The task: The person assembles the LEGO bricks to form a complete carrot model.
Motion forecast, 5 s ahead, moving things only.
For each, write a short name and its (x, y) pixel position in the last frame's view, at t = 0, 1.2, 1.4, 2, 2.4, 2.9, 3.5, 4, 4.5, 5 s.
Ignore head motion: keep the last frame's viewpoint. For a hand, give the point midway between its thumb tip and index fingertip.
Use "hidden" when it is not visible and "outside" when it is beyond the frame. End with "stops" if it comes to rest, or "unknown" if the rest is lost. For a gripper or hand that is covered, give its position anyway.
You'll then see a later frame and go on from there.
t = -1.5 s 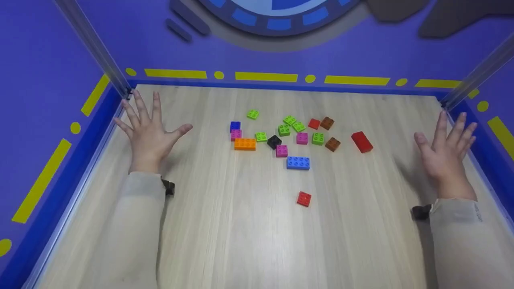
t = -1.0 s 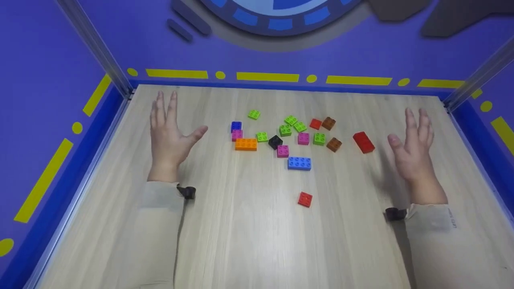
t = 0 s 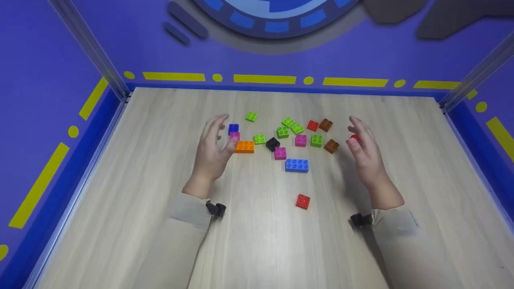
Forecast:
small red square brick: (303, 201) (303, 201) (303, 201) (303, 201) (304, 201) (301, 196) (297, 188) (297, 190) stops
long light blue brick: (296, 165) (296, 165) (296, 165) (296, 165) (298, 164) (299, 162) (302, 164) (301, 178) (298, 184) (298, 185)
left hand: (236, 129) (301, 183) (302, 192) (303, 201) (304, 200) (302, 197) (297, 189) stops
right hand: (351, 131) (312, 159) (310, 163) (309, 168) (309, 168) (310, 166) (313, 170) (314, 183) (309, 188) (306, 189)

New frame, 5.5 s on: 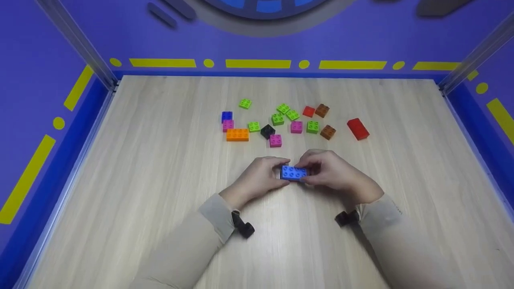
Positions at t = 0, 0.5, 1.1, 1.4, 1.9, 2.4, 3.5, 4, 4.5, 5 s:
long orange brick: (238, 135) (238, 135) (238, 135) (238, 135) (238, 135) (238, 134) (248, 138) (255, 139) (268, 149) (276, 159)
left hand: (292, 175) (293, 179) (295, 178) (290, 166) (249, 134) (240, 136) (246, 141) (257, 144) (270, 153) (279, 163)

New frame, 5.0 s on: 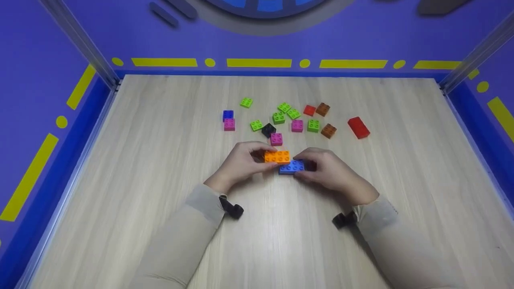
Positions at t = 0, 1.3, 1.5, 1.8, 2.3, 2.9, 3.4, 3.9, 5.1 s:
long red brick: (358, 127) (358, 127) (358, 127) (358, 127) (358, 127) (358, 127) (358, 126) (354, 123) (304, 159)
right hand: (296, 171) (296, 171) (295, 171) (295, 171) (332, 136) (368, 125) (363, 133) (360, 128) (309, 162)

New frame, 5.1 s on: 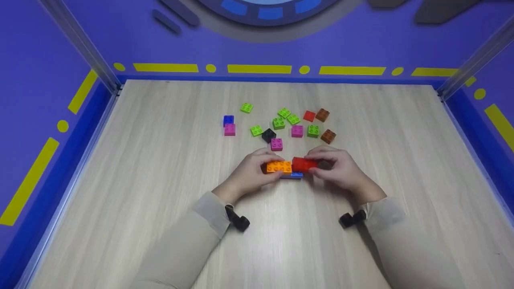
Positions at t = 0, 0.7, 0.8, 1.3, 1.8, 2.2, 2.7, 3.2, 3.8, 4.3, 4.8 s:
pink square brick: (230, 129) (230, 129) (230, 129) (230, 129) (230, 129) (230, 130) (234, 134) (251, 140) (269, 154) (272, 158) (273, 160)
left hand: (286, 171) (287, 170) (287, 170) (280, 158) (241, 134) (237, 134) (240, 139) (256, 142) (275, 158) (280, 163) (279, 164)
right hand: (309, 167) (300, 170) (299, 170) (299, 170) (299, 170) (299, 171) (299, 171) (299, 168) stops

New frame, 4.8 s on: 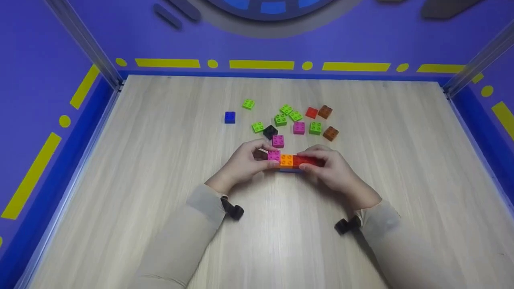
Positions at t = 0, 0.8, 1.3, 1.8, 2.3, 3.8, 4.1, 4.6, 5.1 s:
brown square brick: (330, 133) (330, 133) (330, 133) (330, 133) (329, 135) (312, 152) stops
right hand: (300, 164) (300, 163) (298, 163) (327, 138) (334, 140) (317, 155) (314, 158) (311, 156) (309, 155)

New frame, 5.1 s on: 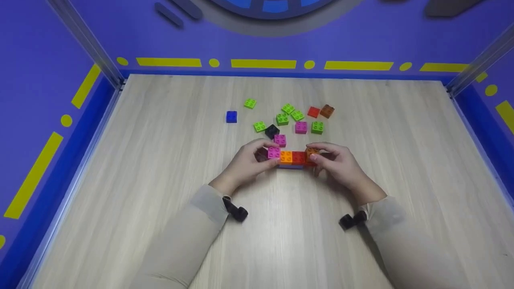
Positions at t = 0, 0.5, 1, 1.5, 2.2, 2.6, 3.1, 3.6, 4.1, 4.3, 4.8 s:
dark blue square brick: (231, 116) (231, 116) (231, 116) (231, 116) (231, 116) (231, 116) (232, 117) (238, 116) (259, 117) (265, 118) (274, 129)
left hand: (282, 157) (282, 157) (282, 157) (282, 157) (237, 113) (230, 111) (235, 119) (241, 118) (261, 119) (268, 120) (278, 132)

